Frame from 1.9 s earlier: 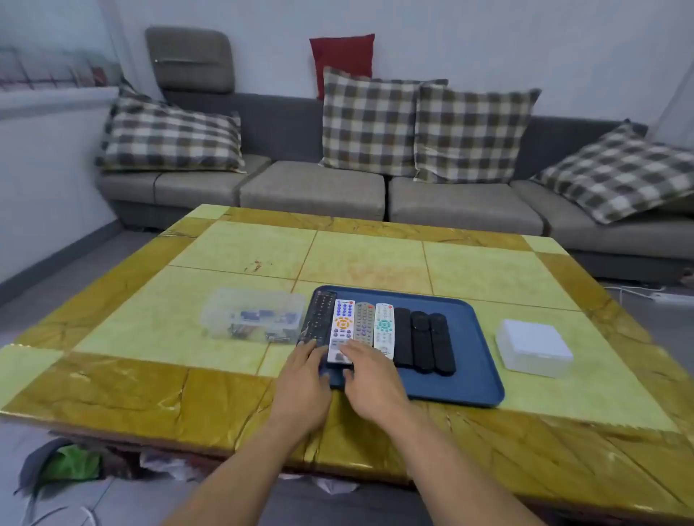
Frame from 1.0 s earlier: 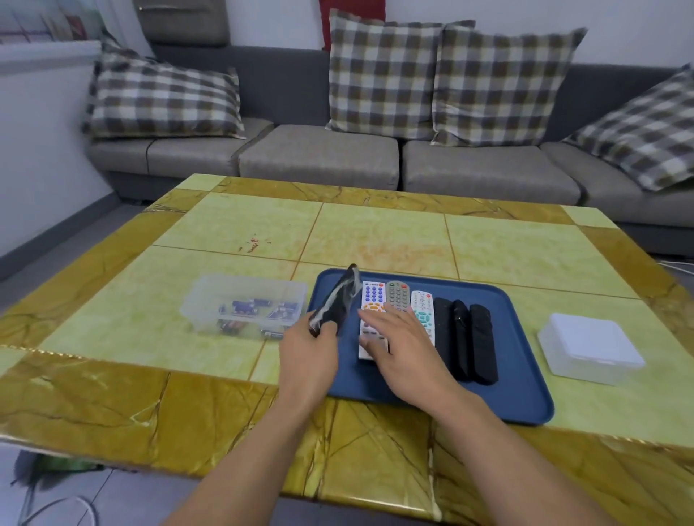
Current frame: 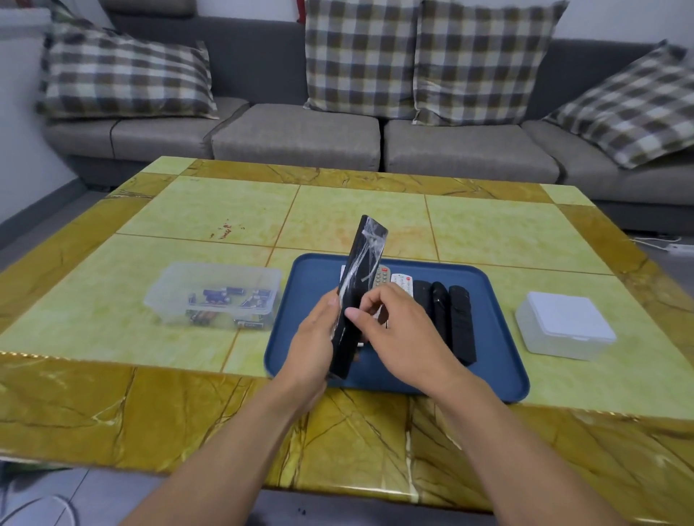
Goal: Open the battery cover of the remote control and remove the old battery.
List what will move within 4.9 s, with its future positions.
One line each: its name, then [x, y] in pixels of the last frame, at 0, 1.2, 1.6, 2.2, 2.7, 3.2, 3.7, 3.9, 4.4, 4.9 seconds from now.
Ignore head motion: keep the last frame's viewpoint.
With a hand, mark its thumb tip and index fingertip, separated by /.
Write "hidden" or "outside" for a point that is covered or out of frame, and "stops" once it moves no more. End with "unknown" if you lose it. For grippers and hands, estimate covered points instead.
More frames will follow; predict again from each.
black remote control in plastic film: [357, 296] [325, 291] [310, 319] [305, 325] stops
black battery cover: [347, 338] hidden [420, 354] stops
small white lidded box: [565, 325] [565, 325] [565, 325] [565, 325] [565, 325] [565, 325] [544, 325] [542, 327] [548, 330] [549, 331]
silver battery: hidden [319, 328] [310, 342] hidden hidden [302, 348] stops
silver battery: hidden [325, 326] hidden hidden hidden [309, 347] stops
left hand: [337, 293]/[364, 291] [308, 292]/[336, 296] [295, 311]/[308, 318] [271, 330]/[283, 332] [290, 299]/[297, 297] [530, 356]/[513, 287] [538, 359]/[512, 280] [538, 360]/[508, 270] [538, 361]/[507, 265] [398, 312]/[386, 271]
right hand: [349, 307]/[359, 311] [327, 349]/[324, 333] [305, 346]/[308, 323] [283, 387]/[294, 335] [348, 309]/[339, 298] [576, 343]/[559, 295] [560, 339]/[555, 317] [564, 324]/[561, 314] [556, 324]/[542, 297] [521, 281]/[506, 259]

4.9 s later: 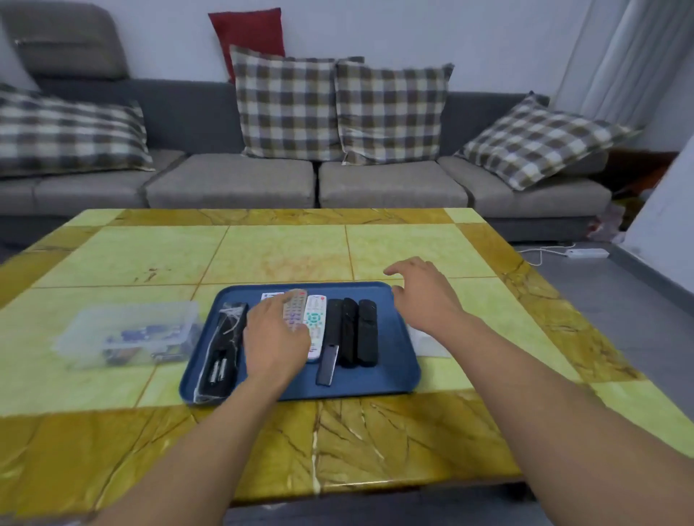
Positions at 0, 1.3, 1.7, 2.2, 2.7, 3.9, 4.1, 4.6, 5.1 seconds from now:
black remote control in plastic film: [222, 351] [261, 299] [254, 305] [263, 297] [256, 295] [262, 317] [258, 315] [296, 303] [309, 299]
silver battery: [215, 371] [256, 336] [252, 329] [257, 330] [250, 325] [259, 349] [256, 336] [421, 296] hidden
silver battery: [222, 370] [258, 329] [254, 323] [258, 330] [252, 320] hidden hidden [289, 330] [304, 325]
left hand: [300, 326]/[289, 292] [239, 306]/[264, 305] [237, 307]/[268, 314] [242, 302]/[272, 306] [234, 300]/[267, 304] [243, 316]/[269, 323] [242, 311]/[268, 319] [279, 297]/[304, 308] [291, 296]/[318, 306]
right hand: [397, 285]/[386, 270] [262, 342]/[260, 334] [276, 327]/[260, 329] [263, 318]/[261, 308] [252, 332]/[249, 324] [260, 340]/[252, 339] [266, 348]/[253, 348] [426, 302]/[427, 293] [412, 300]/[406, 299]

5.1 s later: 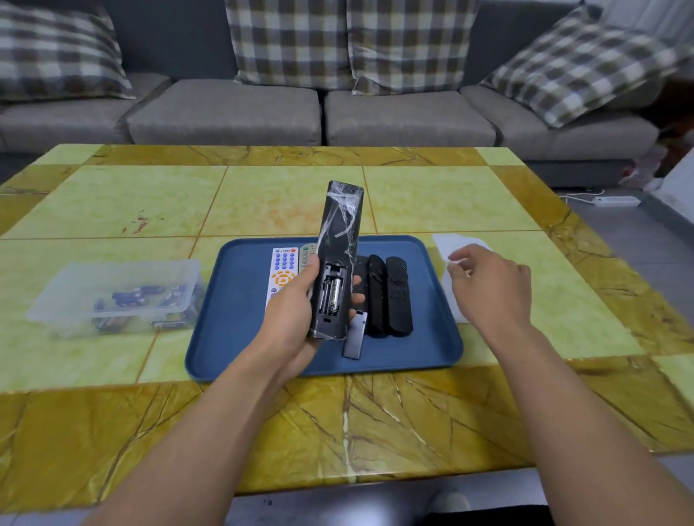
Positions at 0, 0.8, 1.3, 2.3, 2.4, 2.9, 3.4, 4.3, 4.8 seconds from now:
black remote control in plastic film: [337, 260] [283, 275] [276, 267] [279, 289] [278, 292] [226, 260] [259, 252] [245, 254] [275, 258]
silver battery: [335, 295] [314, 304] [313, 300] [308, 310] [307, 312] hidden hidden hidden [461, 239]
left hand: [316, 257]/[349, 270] [299, 264]/[329, 269] [292, 260]/[325, 261] [295, 270]/[322, 274] [293, 271]/[319, 274] [282, 267]/[298, 257] [303, 274]/[307, 257] [293, 260]/[305, 257] [293, 256]/[310, 248]
right hand: [458, 262]/[449, 260] [328, 284]/[316, 288] [320, 283]/[312, 276] [322, 288]/[314, 303] [321, 288]/[314, 302] [309, 264]/[308, 268] [315, 270]/[313, 276] [311, 274]/[316, 267] [459, 241]/[461, 229]

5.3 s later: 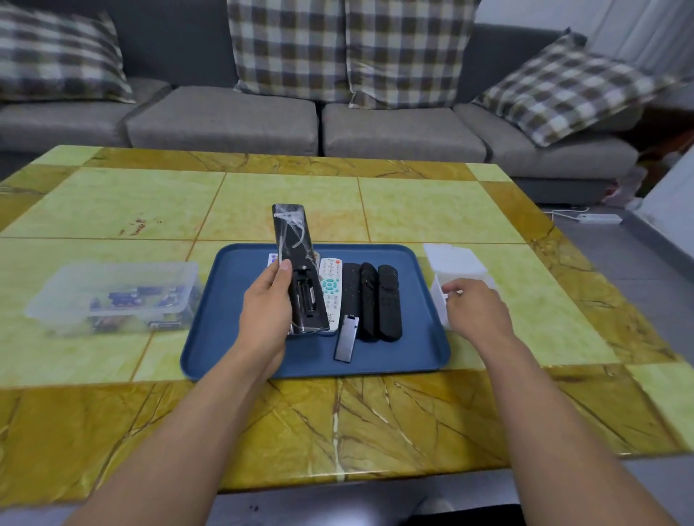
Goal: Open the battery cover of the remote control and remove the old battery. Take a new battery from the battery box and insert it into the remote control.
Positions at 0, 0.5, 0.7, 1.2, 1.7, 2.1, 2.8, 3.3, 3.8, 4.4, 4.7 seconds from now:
black remote control in plastic film: [299, 268] [204, 308] [202, 326] [54, 354] [54, 354] [54, 354] [54, 354] [54, 354] [194, 315] [222, 243] [256, 244]
clear plastic battery box: [116, 296] [116, 296] [116, 296] [116, 296] [94, 306] [113, 294] [122, 292] stops
red and black battery: hidden hidden hidden hidden hidden hidden hidden [141, 221] [293, 298] [276, 280] [288, 272]
red and black battery: hidden hidden hidden hidden hidden hidden hidden hidden [309, 308] [319, 274] [327, 268]
left hand: [289, 256]/[295, 256] [215, 290]/[218, 291] [227, 306]/[221, 299] [104, 313]/[109, 277] [103, 319]/[91, 263] [79, 291]/[23, 269] [70, 294]/[46, 273] [30, 298]/[1, 286] [252, 340]/[216, 323] [231, 257]/[275, 257] [264, 258]/[296, 263]
right hand: [460, 298]/[444, 289] [326, 280]/[314, 277] [287, 285]/[270, 283] [158, 310]/[145, 277] [135, 300]/[126, 289] [165, 209]/[137, 197] [137, 296]/[131, 309] [140, 231]/[142, 222] [285, 276]/[282, 273] [272, 280]/[272, 272] [289, 269]/[292, 260]

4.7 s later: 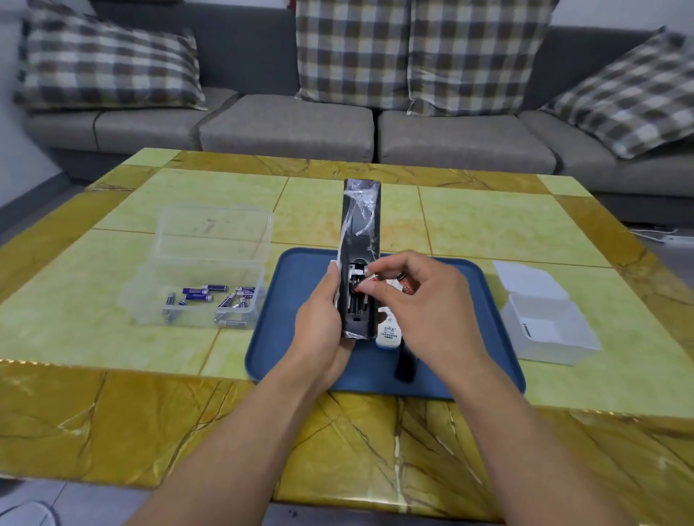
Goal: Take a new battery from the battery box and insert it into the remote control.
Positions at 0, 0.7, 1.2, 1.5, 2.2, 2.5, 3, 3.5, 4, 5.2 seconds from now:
black remote control in plastic film: [359, 258] [349, 275] [352, 285] [323, 294] [314, 279] [321, 283] [325, 285] [313, 290] [310, 282] [309, 297]
red and black battery: [363, 284] [351, 305] [354, 315] [337, 310] [333, 297] [334, 307] [338, 313] [333, 313] [328, 307] [325, 316]
red and black battery: [406, 283] [395, 296] [389, 305] [385, 310] [358, 296] [362, 291] [347, 299] [338, 305] [333, 305] [332, 313]
left hand: [335, 267]/[365, 273] [334, 280]/[366, 288] [337, 285]/[367, 288] [325, 275]/[353, 280] [340, 307]/[345, 278] [322, 279]/[348, 279] [327, 282]/[354, 280] [315, 286]/[343, 283] [308, 280]/[334, 275] [310, 288]/[326, 283]
right hand: [365, 281]/[369, 272] [340, 322]/[350, 313] [340, 339]/[384, 325] [388, 258]/[374, 299] [362, 283]/[375, 287] [346, 295]/[352, 284] [341, 297]/[343, 279] [334, 304]/[335, 284] [321, 320]/[331, 316] [397, 350]/[416, 335]

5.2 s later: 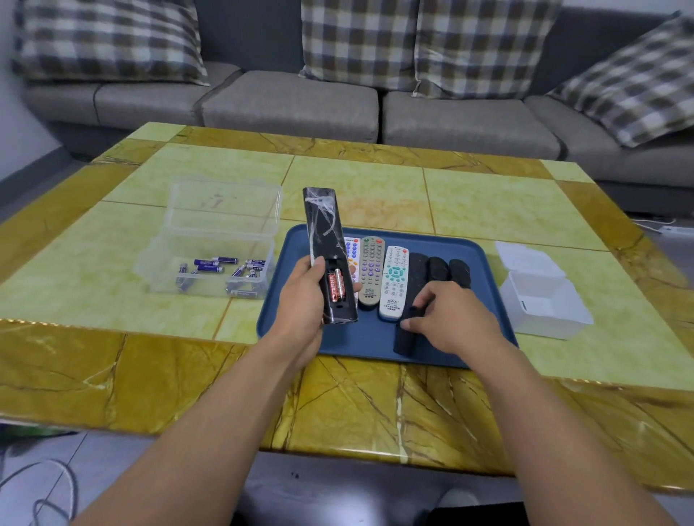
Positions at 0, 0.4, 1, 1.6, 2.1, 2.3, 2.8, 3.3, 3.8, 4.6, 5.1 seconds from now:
black remote control in plastic film: [330, 255] [344, 250] [350, 255] [342, 254] [346, 256] [335, 256] [309, 261] [313, 243] [331, 243] [312, 243] [301, 257]
black battery cover: [408, 333] [370, 287] [357, 283] [347, 279] [333, 293] [327, 295] [303, 300] [308, 288] [321, 285] hidden hidden
left hand: [320, 259]/[335, 256] [328, 253]/[353, 257] [332, 252]/[361, 257] [318, 250]/[351, 258] [321, 256]/[354, 262] [314, 257]/[344, 260] [293, 259]/[318, 261] [307, 250]/[327, 253] [301, 246]/[339, 247] [301, 290]/[299, 240] [312, 295]/[297, 250]
right hand: [400, 321]/[419, 307] [363, 279]/[377, 269] [367, 266]/[372, 256] [347, 267]/[357, 253] [333, 273]/[338, 250] [329, 272]/[328, 251] [311, 285]/[303, 254] [334, 232]/[331, 235] [344, 242]/[336, 246] [339, 283]/[345, 265] [326, 305]/[331, 285]

